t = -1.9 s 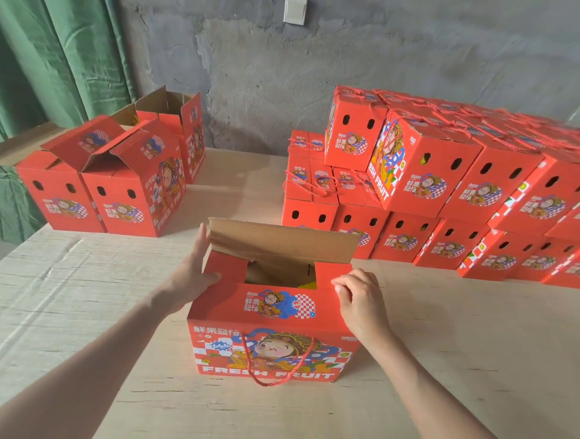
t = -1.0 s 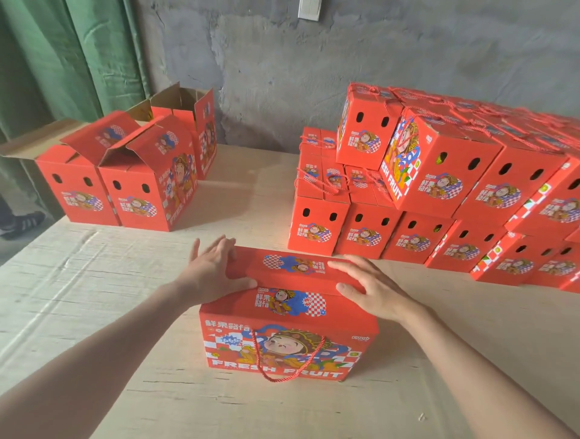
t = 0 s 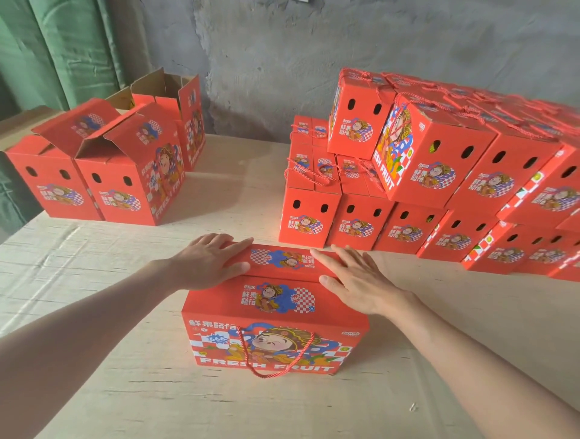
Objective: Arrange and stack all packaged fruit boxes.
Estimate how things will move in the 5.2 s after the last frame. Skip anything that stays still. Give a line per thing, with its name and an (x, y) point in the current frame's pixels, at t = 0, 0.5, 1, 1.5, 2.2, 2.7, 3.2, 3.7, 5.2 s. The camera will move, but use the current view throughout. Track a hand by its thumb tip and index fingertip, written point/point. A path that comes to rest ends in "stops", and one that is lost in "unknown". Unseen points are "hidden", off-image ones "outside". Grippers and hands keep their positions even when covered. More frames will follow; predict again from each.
red fruit box with rope handles: (275, 310) (275, 309) (277, 306) (277, 298) (264, 298) (266, 300) (264, 308) (266, 299) (225, 276)
left hand: (251, 264)/(254, 235) (251, 265)/(253, 235) (280, 293)/(280, 266) (244, 243)/(243, 223) (211, 287)/(228, 303) (228, 226)/(236, 239) (246, 194)/(247, 203) (272, 288)/(257, 247) (199, 287)/(197, 258)
right hand: (321, 274)/(312, 248) (316, 281)/(307, 253) (319, 277)/(303, 261) (305, 326)/(308, 272) (318, 288)/(297, 317) (301, 233)/(289, 238) (244, 191)/(246, 207) (250, 192)/(254, 198) (212, 260)/(236, 226)

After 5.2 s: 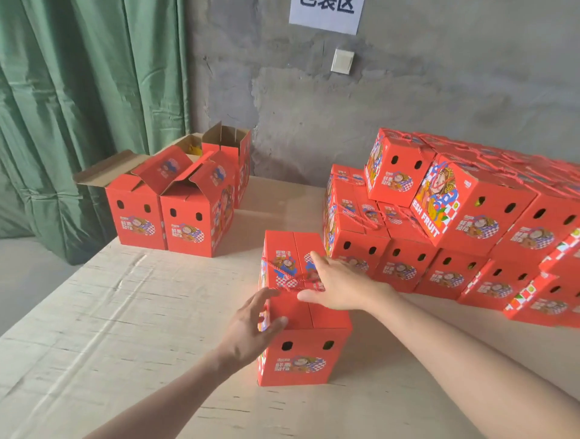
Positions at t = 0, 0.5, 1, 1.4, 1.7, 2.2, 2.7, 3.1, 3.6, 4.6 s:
red fruit box with rope handles: (301, 310) (296, 268) (306, 224) (314, 203) (316, 198) stops
red fruit box with rope handles: (199, 205) (199, 205) (199, 205) (199, 205) (199, 205) (201, 204) (199, 205) (203, 208) (235, 238) (362, 330)
red fruit box with rope handles: (140, 201) (140, 201) (140, 201) (140, 201) (140, 201) (140, 201) (145, 204) (147, 203) (168, 246) (283, 334)
left hand: (287, 317)/(283, 291) (269, 272)/(274, 261) (238, 227)/(238, 211) (208, 197)/(204, 179) (199, 209)/(199, 197) (169, 230)/(166, 218) (149, 219)/(149, 213) (157, 227)/(160, 215) (198, 274)/(204, 264) (346, 334)/(319, 352)
right hand: (298, 294)/(311, 264) (300, 286)/(283, 250) (292, 235)/(279, 208) (304, 209)/(289, 194) (307, 202)/(292, 187) (202, 215)/(209, 206) (191, 230)/(197, 217) (199, 236)/(205, 222) (237, 264)/(250, 258) (403, 313)/(397, 302)

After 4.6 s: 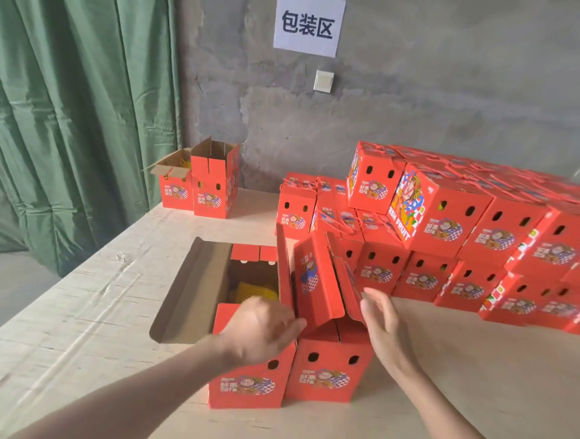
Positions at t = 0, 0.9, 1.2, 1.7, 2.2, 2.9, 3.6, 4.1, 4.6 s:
red fruit box with rope handles: (328, 321) (337, 333) (373, 331) hidden hidden hidden hidden (399, 314) (399, 314)
red fruit box with rope handles: (249, 321) (259, 323) (298, 322) (291, 318) stops
red fruit box with rope handles: (215, 178) (215, 178) (215, 178) (215, 178) (215, 178) (216, 182) (216, 187) (229, 223) (220, 278)
red fruit box with rope handles: (176, 180) (176, 180) (176, 180) (176, 180) (176, 180) (177, 177) (175, 187) (164, 219) (144, 280)
left hand: (302, 317)/(279, 334) (268, 286)/(250, 261) (299, 286)/(280, 267) (211, 225)/(210, 216) (159, 219)/(159, 209) (183, 193)/(182, 180) (191, 198)/(181, 192) unknown
right hand: (361, 302)/(357, 293) (342, 287)/(341, 289) (370, 291)/(372, 289) (213, 220)/(212, 216) (207, 206)/(207, 200) (211, 202)/(214, 196) (211, 209)/(211, 205) (224, 258)/(222, 247) (209, 348)/(210, 331)

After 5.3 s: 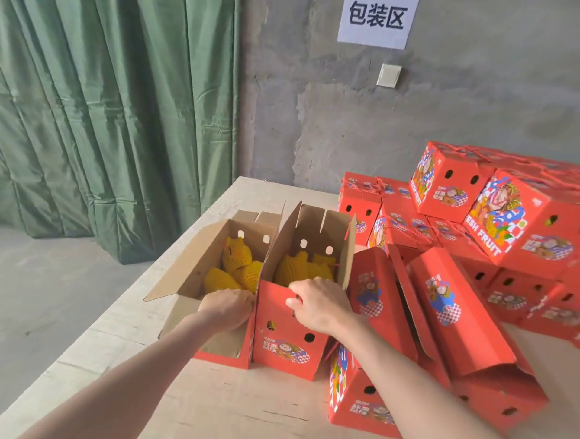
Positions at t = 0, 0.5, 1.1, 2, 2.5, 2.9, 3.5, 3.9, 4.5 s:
red fruit box with rope handles: (471, 339) (471, 339) (397, 344) (404, 358) (430, 377) (439, 387) (419, 378) stops
red fruit box with rope handles: (304, 291) (293, 319) stops
red fruit box with rope handles: (225, 290) (204, 355) (204, 355) (204, 355) (204, 355) (204, 355) (204, 355) hidden hidden
left hand: (250, 295)/(252, 305) (295, 231)/(298, 239) (458, 330)/(460, 309) (453, 310)/(444, 286) (474, 324)/(458, 312) (486, 348)/(467, 329) (516, 365)/(481, 348) (553, 374)/(518, 373) (551, 371)/(521, 377)
right hand: (286, 296)/(306, 304) (385, 246)/(381, 255) (465, 358)/(473, 321) (485, 400)/(505, 342) outside/(562, 355) outside outside outside outside

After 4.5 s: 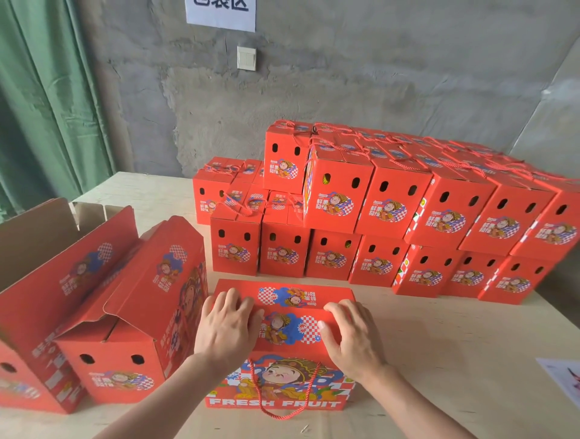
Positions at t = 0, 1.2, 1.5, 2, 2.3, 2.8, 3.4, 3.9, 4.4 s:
left hand: (257, 306)/(246, 318) (223, 291)/(228, 294) (217, 295)/(222, 298) (212, 300)/(212, 283) (213, 305)/(228, 290) (215, 303)/(211, 248) (257, 307)/(231, 297) (265, 308)/(257, 272) (265, 305)/(259, 272)
right hand: (322, 319)/(326, 311) (334, 306)/(332, 312) (337, 307)/(332, 315) (340, 310)/(341, 319) (345, 311)/(340, 311) (342, 308)/(360, 267) (331, 309)/(327, 290) (326, 309)/(315, 287) (308, 307)/(303, 284)

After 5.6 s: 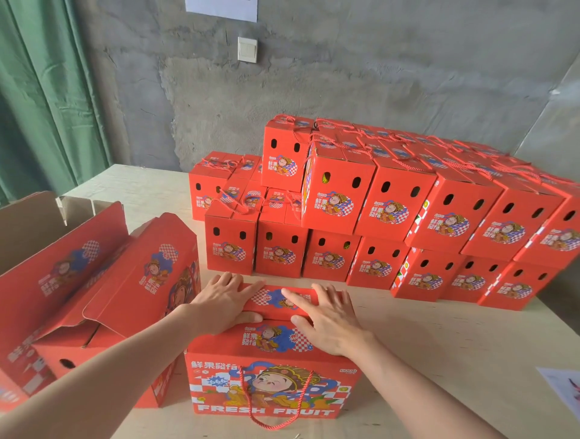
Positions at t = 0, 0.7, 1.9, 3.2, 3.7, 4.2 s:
red fruit box with rope handles: (272, 351) (278, 350) (276, 340) (282, 348) (287, 357) (286, 355)
left hand: (262, 315)/(263, 276) (272, 307)/(268, 277) (250, 297)/(241, 274) (234, 336)/(259, 362) (268, 238)/(278, 246) (282, 312)/(259, 291)
right hand: (294, 313)/(283, 286) (313, 318)/(300, 297) (317, 330)/(313, 298) (324, 334)/(301, 363) (301, 236)/(294, 251) (285, 240)/(276, 250)

